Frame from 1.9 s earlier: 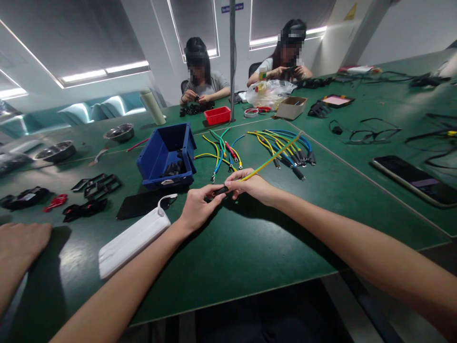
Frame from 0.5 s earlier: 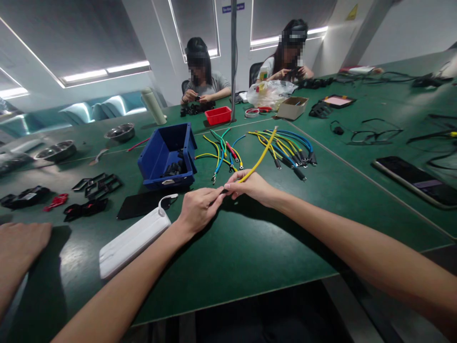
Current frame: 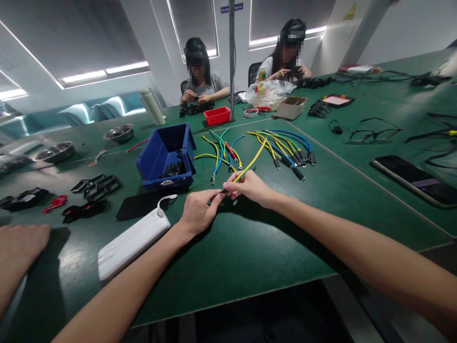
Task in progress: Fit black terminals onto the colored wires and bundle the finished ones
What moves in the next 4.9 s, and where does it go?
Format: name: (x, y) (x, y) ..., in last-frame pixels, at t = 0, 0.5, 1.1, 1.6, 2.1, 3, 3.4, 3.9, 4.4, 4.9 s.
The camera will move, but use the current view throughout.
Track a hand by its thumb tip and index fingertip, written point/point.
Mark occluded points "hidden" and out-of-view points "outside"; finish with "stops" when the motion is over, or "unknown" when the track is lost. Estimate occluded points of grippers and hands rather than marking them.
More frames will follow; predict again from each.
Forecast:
yellow-green wire with black terminal: (251, 163) (248, 164) (245, 166) (246, 166) (250, 163) (254, 163) (252, 161) (247, 153) (246, 149) (248, 149)
right hand: (222, 187)/(227, 189) (222, 189)/(223, 193) (221, 191)/(223, 190) (221, 190)/(224, 190) (220, 190)/(224, 191) (220, 189)/(225, 191) (220, 191)/(225, 188) (222, 188)/(226, 178) (226, 182)/(228, 172) (229, 177)/(231, 160)

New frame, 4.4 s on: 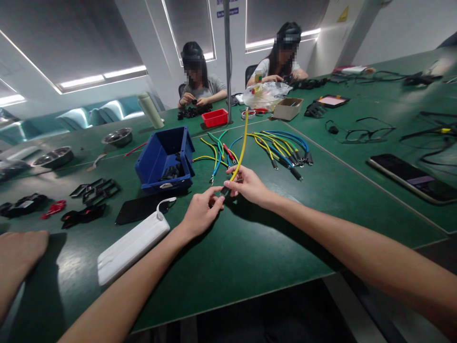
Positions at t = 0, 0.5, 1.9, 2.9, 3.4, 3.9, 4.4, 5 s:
yellow-green wire with black terminal: (243, 151) (246, 150) (263, 136) (263, 137) (267, 137) (269, 140) (264, 142) (263, 142)
left hand: (225, 199)/(226, 191) (223, 198)/(226, 190) (224, 202)/(228, 200) (219, 199)/(222, 196) (219, 200)/(223, 197) stops
right hand: (224, 184)/(227, 173) (227, 179)/(229, 162) (246, 163)/(248, 160) (256, 160)/(262, 144) (260, 160)/(266, 145) (262, 159)/(263, 151) (262, 160)/(259, 158) (263, 158)/(261, 157)

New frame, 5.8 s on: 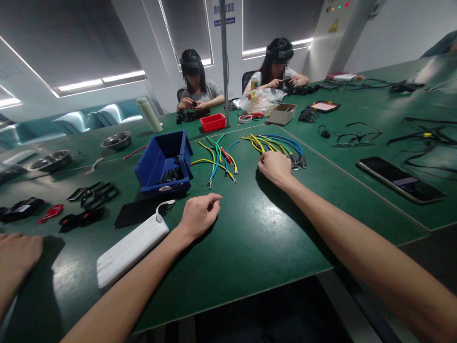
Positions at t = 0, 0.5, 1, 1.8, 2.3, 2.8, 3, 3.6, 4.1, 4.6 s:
left hand: (217, 203)/(222, 201) (217, 203)/(222, 201) (217, 203)/(222, 201) (209, 196)/(205, 178) (212, 198)/(208, 181) (199, 188)/(183, 170) (200, 189)/(181, 169) (191, 187)/(181, 185) stops
right hand: (263, 162)/(262, 163) (265, 163)/(265, 164) (265, 163)/(265, 164) (259, 163)/(263, 163) (256, 163)/(256, 165) (253, 165)/(253, 167) (252, 166)/(252, 168) (251, 167)/(251, 168) (248, 166)/(249, 167) (246, 166)/(246, 167)

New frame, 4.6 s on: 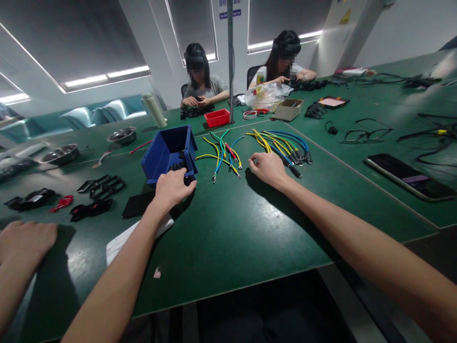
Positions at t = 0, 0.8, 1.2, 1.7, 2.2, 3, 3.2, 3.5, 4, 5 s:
left hand: (195, 181)/(186, 177) (195, 180)/(187, 179) (196, 180)/(185, 178) (197, 178)/(186, 178) (198, 176)/(186, 181) (199, 177)/(185, 181) (198, 176)/(185, 180) (198, 176)/(185, 179) (189, 170)/(187, 175) (191, 176)/(192, 170)
right hand: (250, 161)/(251, 162) (250, 161)/(250, 162) (250, 162)/(250, 162) (249, 162)/(249, 163) (249, 164)/(248, 165) (244, 169)/(244, 171) stops

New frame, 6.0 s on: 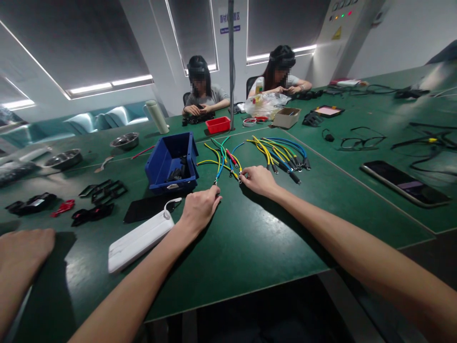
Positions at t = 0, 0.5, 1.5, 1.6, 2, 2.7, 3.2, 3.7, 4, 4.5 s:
right hand: (242, 176)/(242, 178) (239, 175)/(242, 175) (240, 177)/(240, 176) (240, 177)/(240, 176) (238, 178)/(240, 174) (242, 175)/(242, 172) (242, 174)/(246, 175) (240, 175)/(245, 174) (237, 177)/(239, 166) (235, 179)/(232, 171)

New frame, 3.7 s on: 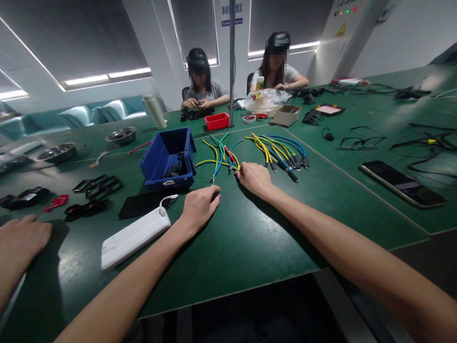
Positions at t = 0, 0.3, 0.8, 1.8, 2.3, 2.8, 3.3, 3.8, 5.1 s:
yellow-green wire: (216, 162) (216, 162) (212, 162) (214, 162) (213, 162) (215, 164) (216, 165) (216, 163) (229, 151)
blue wire: (219, 165) (219, 165) (219, 165) (219, 165) (219, 165) (215, 168) (216, 168) (210, 167) (198, 172)
green wire: hidden hidden hidden (212, 153) (212, 153) (216, 156) (217, 156) (209, 159) (201, 159)
right hand: (237, 172)/(243, 172) (235, 174)/(237, 163) (233, 176)/(230, 168) (247, 158)/(253, 156) (229, 175)/(233, 176) (232, 168)/(236, 175) (232, 170)/(234, 174) (225, 177)/(231, 176) (231, 170)/(234, 170)

